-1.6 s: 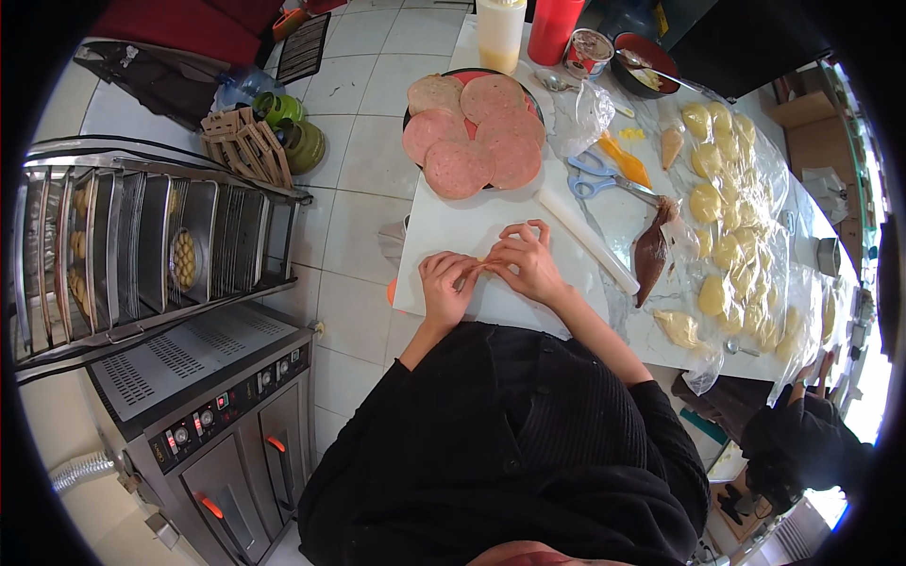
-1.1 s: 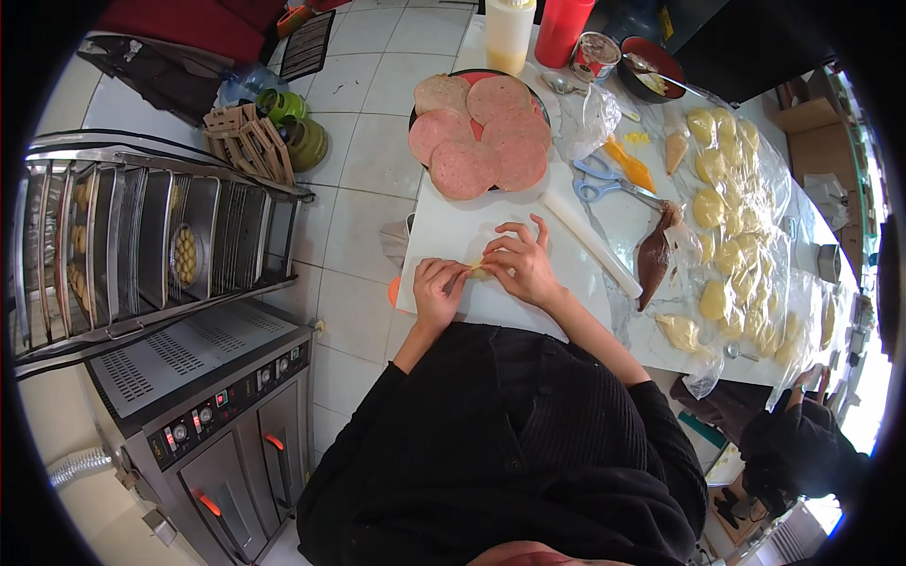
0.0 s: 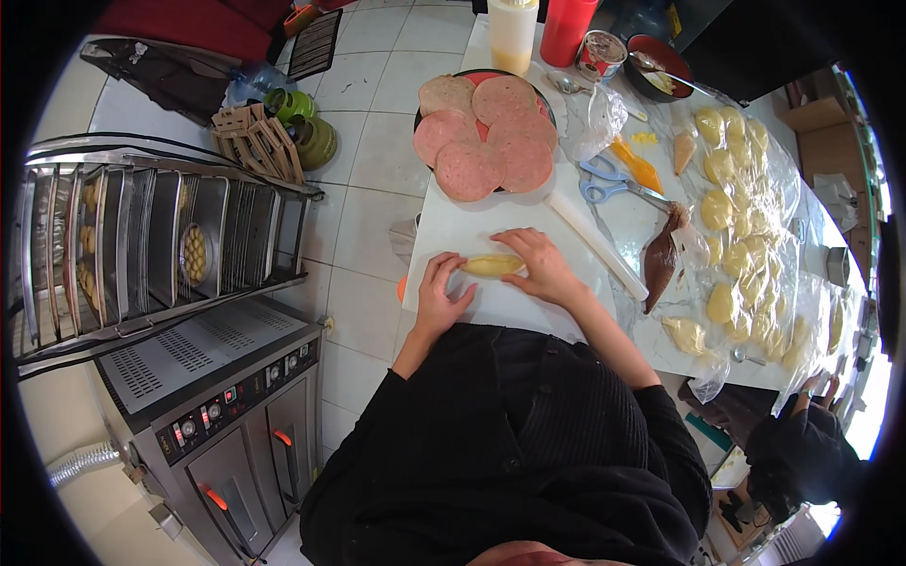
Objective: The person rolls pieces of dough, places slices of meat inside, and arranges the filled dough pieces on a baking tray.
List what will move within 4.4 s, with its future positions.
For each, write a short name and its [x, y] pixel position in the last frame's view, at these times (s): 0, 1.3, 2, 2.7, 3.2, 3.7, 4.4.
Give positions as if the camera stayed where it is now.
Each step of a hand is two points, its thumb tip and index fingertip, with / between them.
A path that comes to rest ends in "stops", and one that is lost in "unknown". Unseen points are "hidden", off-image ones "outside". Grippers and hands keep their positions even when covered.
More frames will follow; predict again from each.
yellow dough roll: [491, 265] [501, 275] [511, 265] stops
left hand: [472, 281]/[467, 262] [452, 244]/[452, 242] [480, 263]/[479, 260] [483, 278]/[482, 256] [499, 276]/[497, 253] [491, 267]/[488, 250] [483, 266]/[485, 257]
right hand: [503, 279]/[497, 252] [501, 283]/[487, 267] [544, 274]/[540, 260] [554, 273]/[541, 256] [536, 276]/[531, 257] [554, 267]/[554, 250] [544, 271]/[543, 255]

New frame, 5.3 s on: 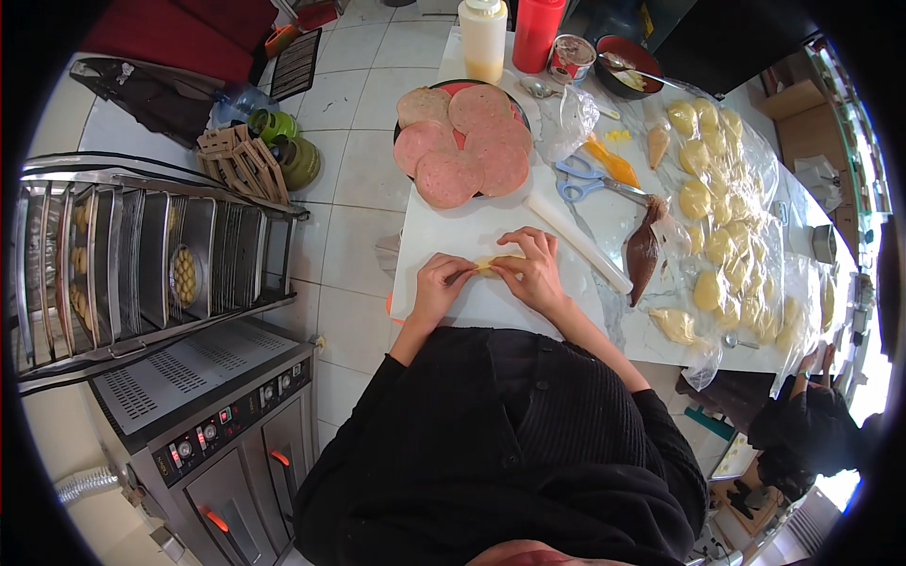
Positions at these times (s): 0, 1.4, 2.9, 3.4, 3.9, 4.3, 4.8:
left hand: [474, 276]/[473, 264] [500, 267]/[500, 258] [482, 277]/[478, 257] [476, 276]/[476, 258] [491, 269]/[488, 249] [492, 253]/[481, 250] [485, 260]/[483, 256]
right hand: [497, 274]/[495, 264] [526, 266]/[526, 258] [543, 269]/[540, 254] [540, 272]/[530, 252] [524, 272]/[520, 249] [530, 264]/[536, 248] [540, 267]/[539, 259]

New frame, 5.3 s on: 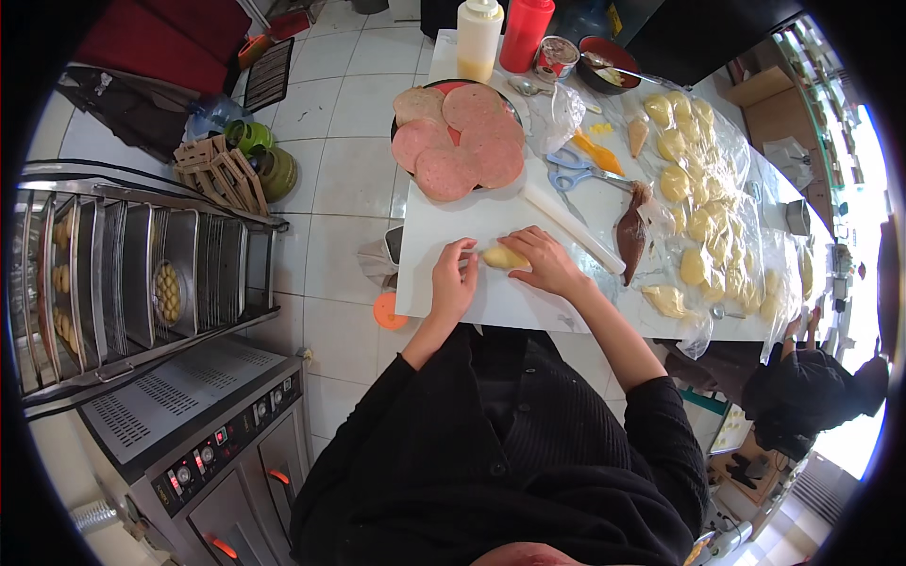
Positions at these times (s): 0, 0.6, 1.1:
yellow dough roll: [505, 256] [503, 242] [463, 225]
left hand: [472, 255]/[472, 245] [375, 328]/[372, 318] [414, 304]/[410, 298]
right hand: [514, 273]/[503, 240] [518, 267]/[503, 244] [564, 335]/[556, 333]

